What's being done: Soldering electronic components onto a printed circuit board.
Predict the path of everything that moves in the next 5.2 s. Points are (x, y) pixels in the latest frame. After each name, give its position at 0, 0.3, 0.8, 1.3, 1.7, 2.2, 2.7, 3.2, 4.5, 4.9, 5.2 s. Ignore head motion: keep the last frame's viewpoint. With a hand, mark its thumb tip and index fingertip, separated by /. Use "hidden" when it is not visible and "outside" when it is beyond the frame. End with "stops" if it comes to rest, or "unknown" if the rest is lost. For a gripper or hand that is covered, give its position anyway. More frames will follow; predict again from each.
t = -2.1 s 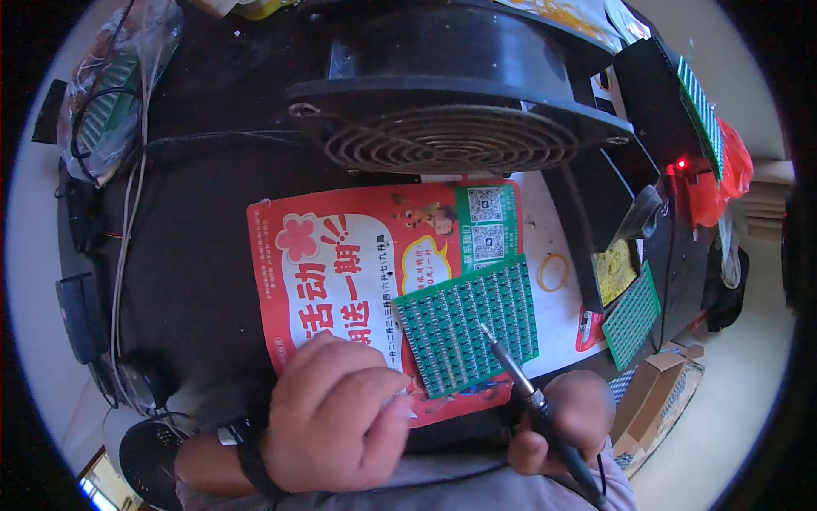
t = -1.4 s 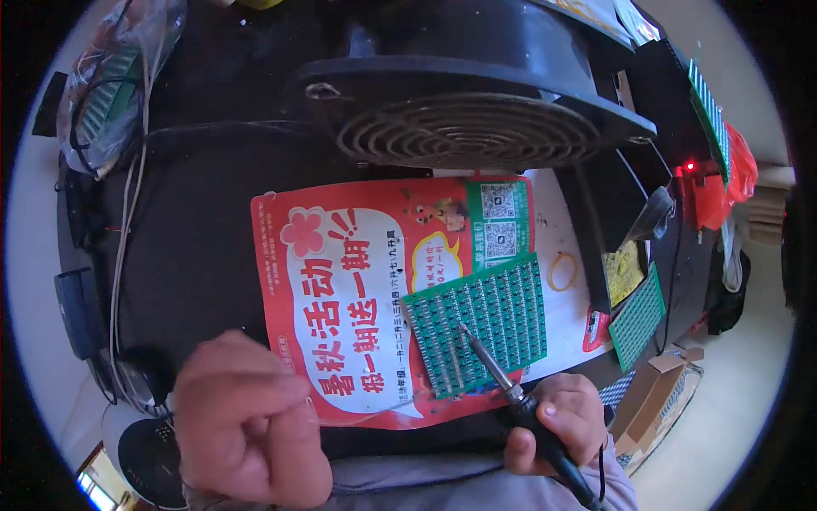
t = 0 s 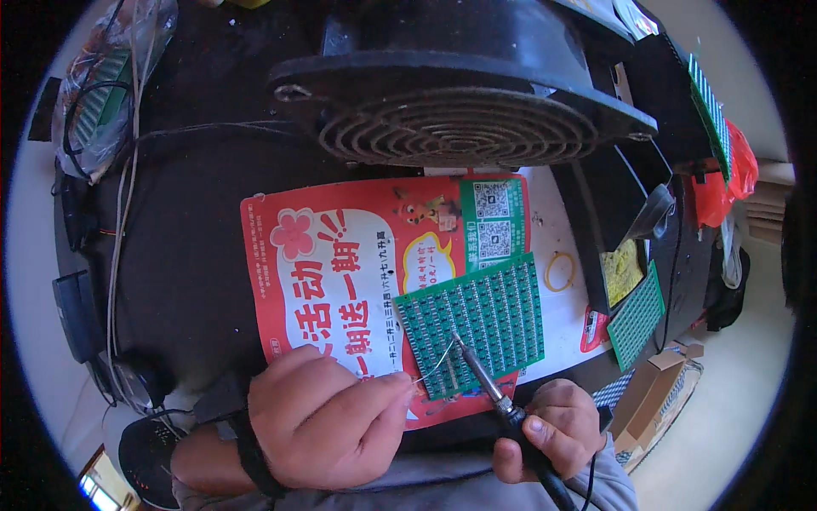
thin silver solder wire: (437, 365) (439, 366) (445, 365) (438, 369) (435, 380) (449, 378) (446, 376) (446, 378) (447, 374) (454, 377) (452, 380)
left hand: (390, 393)/(396, 387) (397, 396)/(404, 390) (403, 395)/(410, 389) (396, 390)/(403, 380) (384, 404)/(386, 388) (396, 408)/(411, 407) (398, 407)/(415, 405) (400, 409)/(418, 407) (397, 408)/(423, 393) stops
right hand: (491, 436)/(522, 424) (491, 438)/(522, 430) (496, 442)/(528, 434) (494, 444)/(525, 435) (490, 445)/(520, 434) (491, 442)/(522, 428) (490, 443)/(521, 429) (488, 448)/(518, 434) (497, 451)/(524, 443) stops

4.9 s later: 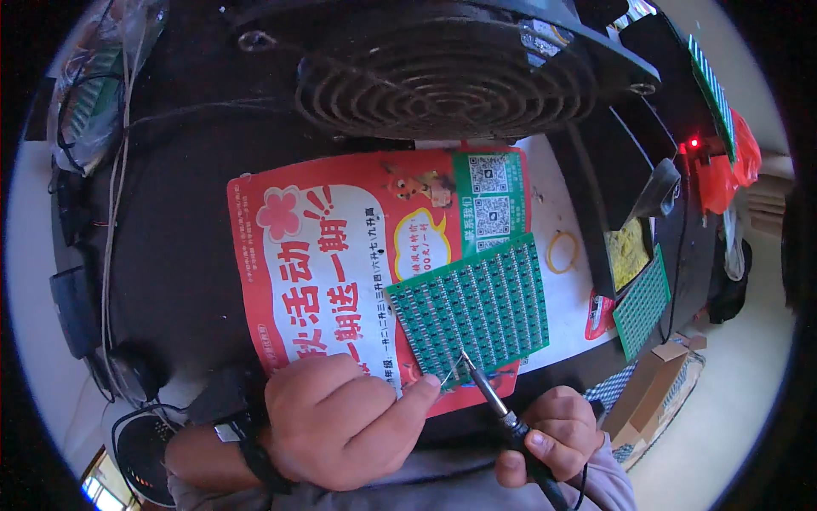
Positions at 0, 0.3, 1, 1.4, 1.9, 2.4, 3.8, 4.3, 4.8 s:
green circuit board panel: (472, 312) (472, 312) (471, 311) (467, 296) (473, 300) stops
black-handled soldering iron: (514, 428) (514, 430) (516, 433) (531, 431) (521, 427) (518, 424) (516, 425) (516, 430) (521, 431)
left hand: (396, 406)/(423, 387) (395, 402)/(424, 386) (419, 398)/(431, 376) (420, 388)/(422, 363) (402, 390)/(410, 387) (407, 387)/(412, 383) (408, 392)/(413, 396) (402, 395)/(411, 393) (409, 395)/(419, 389)
right hand: (501, 448)/(529, 439) (496, 452)/(523, 441) (499, 450)/(526, 442) (509, 450)/(550, 433) (499, 447)/(538, 431) (498, 445)/(531, 431) (497, 445)/(528, 433) (508, 445)/(536, 435) (513, 448)/(541, 435)

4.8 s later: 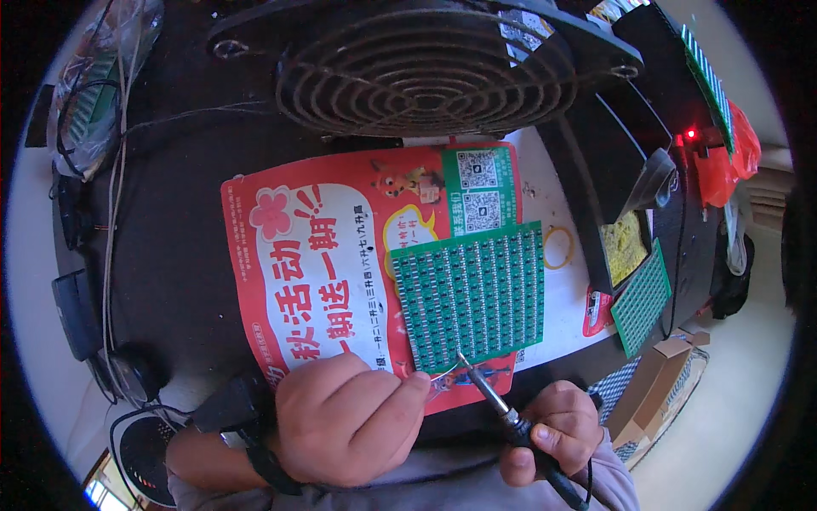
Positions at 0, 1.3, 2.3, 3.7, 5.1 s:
black-handled soldering iron: (520, 428) (535, 425) (545, 418) (644, 259) (532, 371)
thin silver solder wire: (447, 372) (441, 378) (386, 363) hidden (389, 297)
left hand: (407, 390)/(416, 383) (401, 391)/(410, 388) (351, 369)/(349, 370) (222, 344)/(203, 335) (341, 328)/(336, 324)
right hand: (511, 445)/(539, 432) (534, 444)/(559, 417) (555, 435)/(573, 408) (633, 285)/(671, 259) (516, 403)/(558, 369)

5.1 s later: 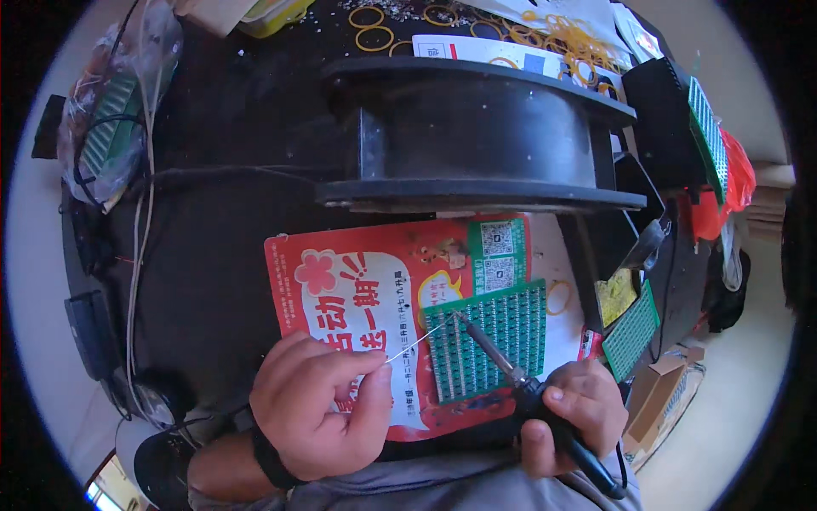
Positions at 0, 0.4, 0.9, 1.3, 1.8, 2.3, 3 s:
black-handled soldering iron: (532, 396) (532, 395) (521, 393) (514, 396) (510, 405) stops
thin silver solder wire: (417, 341) (420, 339) (420, 337) (422, 340) (429, 340) (431, 336) (436, 341)
left hand: (376, 367)/(374, 365) (378, 366)/(380, 365) (378, 370)/(378, 361) (383, 370)/(386, 362) (394, 370)/(401, 366) (402, 365)/(407, 364) (403, 370)/(410, 367)
right hand: (520, 421)/(553, 395) (519, 419)/(555, 392) (509, 415)/(540, 392) (505, 414)/(531, 397) (499, 419)/(529, 407) (482, 421)/(522, 405) (490, 425)/(526, 411)

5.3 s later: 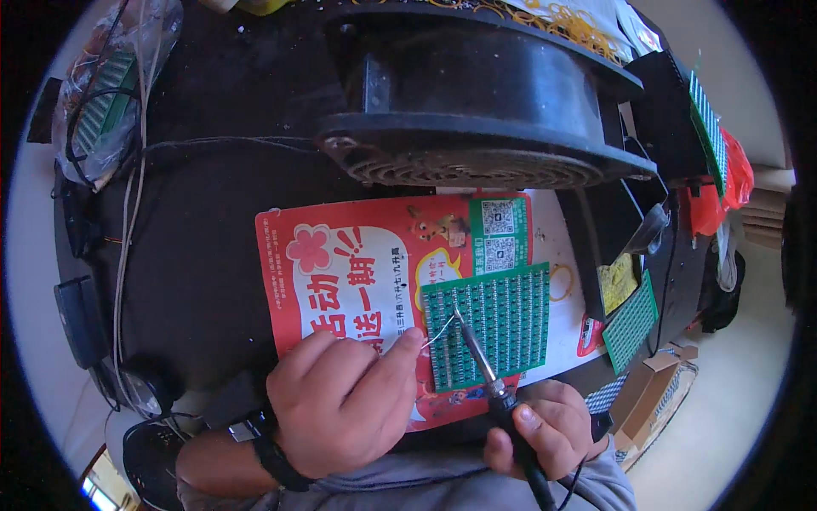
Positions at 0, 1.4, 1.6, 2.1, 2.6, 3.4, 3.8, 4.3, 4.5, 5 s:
black-handled soldering iron: (504, 406) (505, 411) (506, 413) (503, 415) (504, 417) (501, 417) (503, 421) stops
thin silver solder wire: (440, 333) (440, 344) (437, 347) (440, 345) (442, 348) (441, 350) (444, 352) (439, 359) stops
left hand: (395, 365)/(413, 344) (397, 369)/(407, 365) (400, 370)/(408, 362) (401, 371)/(408, 367) (398, 374)/(410, 371) (403, 373)/(410, 376) (406, 375)/(413, 375) (401, 379)/(408, 380) (405, 381)/(412, 383) (408, 385)/(413, 385)
right hand: (488, 424)/(520, 413) (490, 429)/(519, 420) (491, 430)/(519, 421) (490, 428)/(517, 420) (493, 431)/(515, 423) (489, 434)/(512, 428) (491, 436)/(513, 430) (492, 439)/(514, 434) stops

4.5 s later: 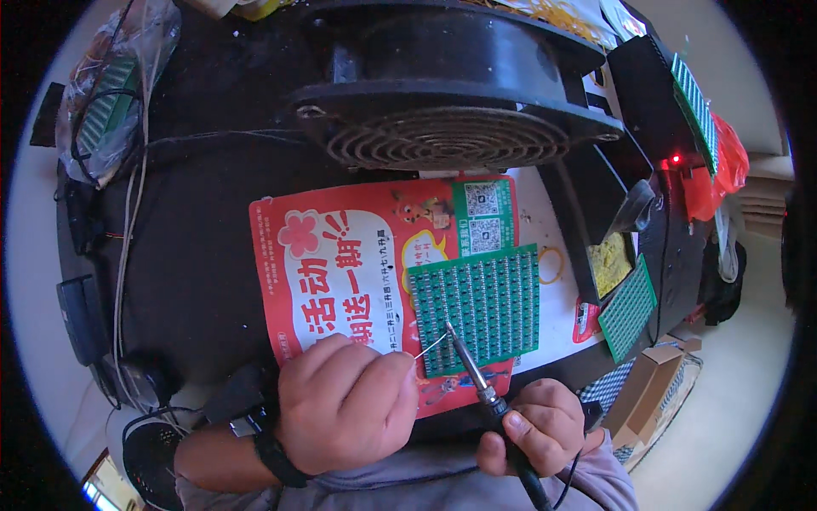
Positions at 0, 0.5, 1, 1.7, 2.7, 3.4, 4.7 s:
black-handled soldering iron: (495, 410) (495, 411) (505, 420) (505, 414) (498, 424) (495, 421) (544, 427)
thin silver solder wire: (431, 345) (431, 349) (368, 353) (425, 351) (433, 359) (435, 361) (443, 368)
left hand: (395, 367)/(401, 368) (398, 372)/(402, 370) (322, 370)/(307, 353) (383, 374)/(386, 372) (394, 378)/(401, 378) (403, 380)/(408, 379) (416, 387)/(413, 365)
right hand: (486, 427)/(509, 421) (485, 432)/(509, 424) (493, 438)/(521, 429) (492, 433)/(520, 420) (488, 437)/(512, 433) (487, 438)/(510, 435) (544, 451)/(571, 430)

